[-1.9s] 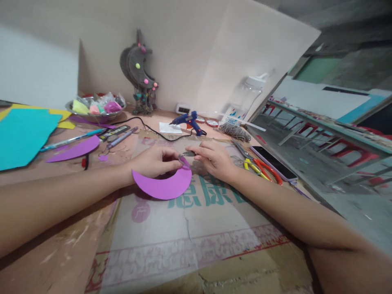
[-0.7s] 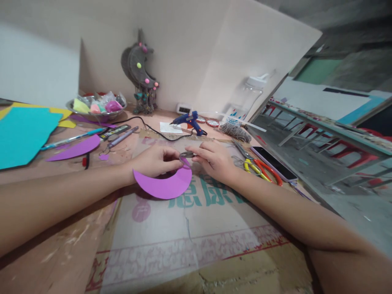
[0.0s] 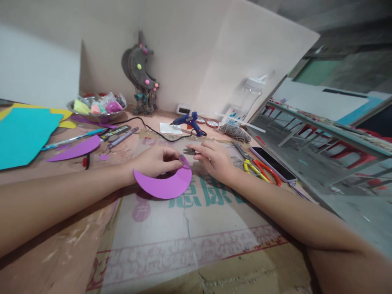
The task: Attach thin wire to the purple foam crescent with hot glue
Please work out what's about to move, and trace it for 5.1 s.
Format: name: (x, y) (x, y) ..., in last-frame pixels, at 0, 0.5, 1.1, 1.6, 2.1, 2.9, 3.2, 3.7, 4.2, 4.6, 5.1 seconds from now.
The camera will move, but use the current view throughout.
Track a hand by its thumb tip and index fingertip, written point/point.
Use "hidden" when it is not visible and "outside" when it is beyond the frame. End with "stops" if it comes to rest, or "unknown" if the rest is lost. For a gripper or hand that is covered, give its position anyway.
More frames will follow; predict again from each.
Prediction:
purple foam crescent: (166, 189) (167, 187) (170, 187) (170, 191) (172, 193) (176, 193) (176, 192) (174, 187) stops
thin gray wire strand: hidden (195, 166) hidden hidden hidden hidden (189, 163) (187, 175) stops
left hand: (184, 166)/(185, 169) (185, 164)/(188, 166) (185, 154)/(186, 154) (182, 158)/(186, 158) (182, 157)/(185, 158) (184, 155)/(182, 164) (184, 153)/(178, 164) (183, 150)/(178, 158) (185, 160)/(178, 167) (183, 152)/(181, 156) (183, 151)/(178, 160)
right hand: (194, 155)/(187, 146) (193, 148)/(191, 152) (186, 160)/(190, 167) (184, 164)/(188, 170) (186, 162)/(192, 171) (191, 153)/(191, 159) (192, 159)/(195, 163) (189, 157)/(189, 157) (189, 155)/(192, 163) stops

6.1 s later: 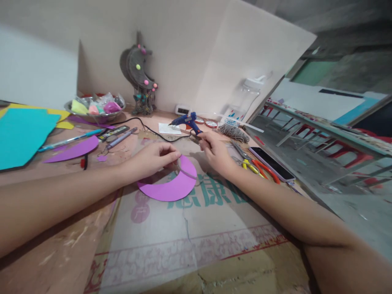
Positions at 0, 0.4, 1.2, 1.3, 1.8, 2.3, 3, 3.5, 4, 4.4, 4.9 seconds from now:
purple foam crescent: (173, 190) (171, 190) (164, 187) (164, 188) (164, 188) (164, 188) stops
small metal thread snips: (197, 140) (197, 155) (196, 156) (196, 157) (196, 157) (195, 158) (196, 160) (196, 159) (195, 159) (190, 156) (189, 152)
right hand: (202, 142)/(195, 139) (185, 161)/(186, 164) (184, 158)/(188, 165) (184, 159)/(187, 166) (184, 159)/(187, 166) (183, 160)/(186, 167) (184, 161)/(185, 166) (183, 161)/(185, 167) (184, 159)/(187, 166) (188, 156)/(184, 159) (192, 153)/(184, 146)

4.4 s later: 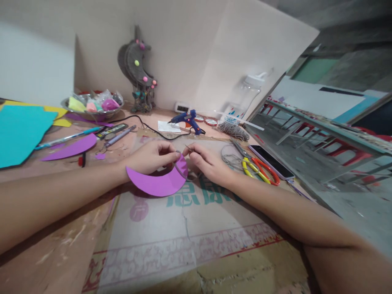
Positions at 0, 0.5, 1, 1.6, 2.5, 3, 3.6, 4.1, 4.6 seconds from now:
small metal thread snips: (189, 154) (188, 150) (185, 152) (184, 154) (184, 154) (184, 154) (189, 150) (196, 157) (197, 156)
left hand: (182, 156)/(176, 161) (182, 159)/(175, 164) (181, 160)/(175, 163) (181, 160)/(176, 164) (181, 160)/(176, 164) (181, 161)/(176, 164) (183, 160)/(178, 164) (184, 158)/(180, 159) (179, 147)/(175, 152)
right hand: (188, 154)/(184, 157) (191, 151)/(183, 144) (191, 154)/(182, 147) (189, 154)/(182, 150) (189, 155)/(181, 149) (189, 155)/(181, 150) (188, 155)/(185, 145) (184, 158)/(186, 164) (185, 156)/(188, 163)

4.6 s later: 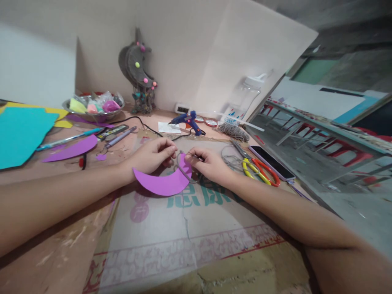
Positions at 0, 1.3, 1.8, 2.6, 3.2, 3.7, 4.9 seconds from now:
left hand: (179, 148)/(175, 153) (181, 153)/(183, 155) (181, 155)/(181, 157) (181, 157)/(179, 161) (180, 157)/(183, 156) (180, 151)/(183, 152) (181, 153)/(179, 159)

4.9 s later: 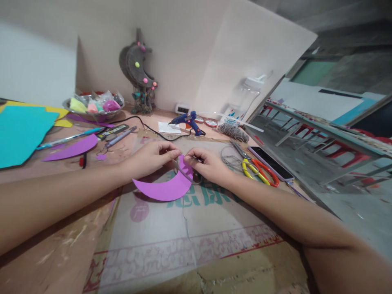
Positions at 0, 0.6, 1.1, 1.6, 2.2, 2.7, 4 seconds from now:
small metal thread snips: (197, 158) (198, 157) (198, 156) (188, 150) stops
blue hot glue gun: (188, 119) (188, 119) (188, 119) (188, 119) (188, 119) (188, 119) (208, 114)
left hand: (181, 152)/(179, 159) (185, 159)/(178, 165) (184, 161)/(175, 168) (183, 161)/(174, 167) (183, 157)/(173, 167) stops
right hand: (184, 159)/(187, 164) (186, 155)/(189, 161) (186, 156)/(188, 161) (191, 148)/(191, 137) (186, 156)/(188, 162) (200, 135)/(200, 123) (198, 122)/(195, 125)

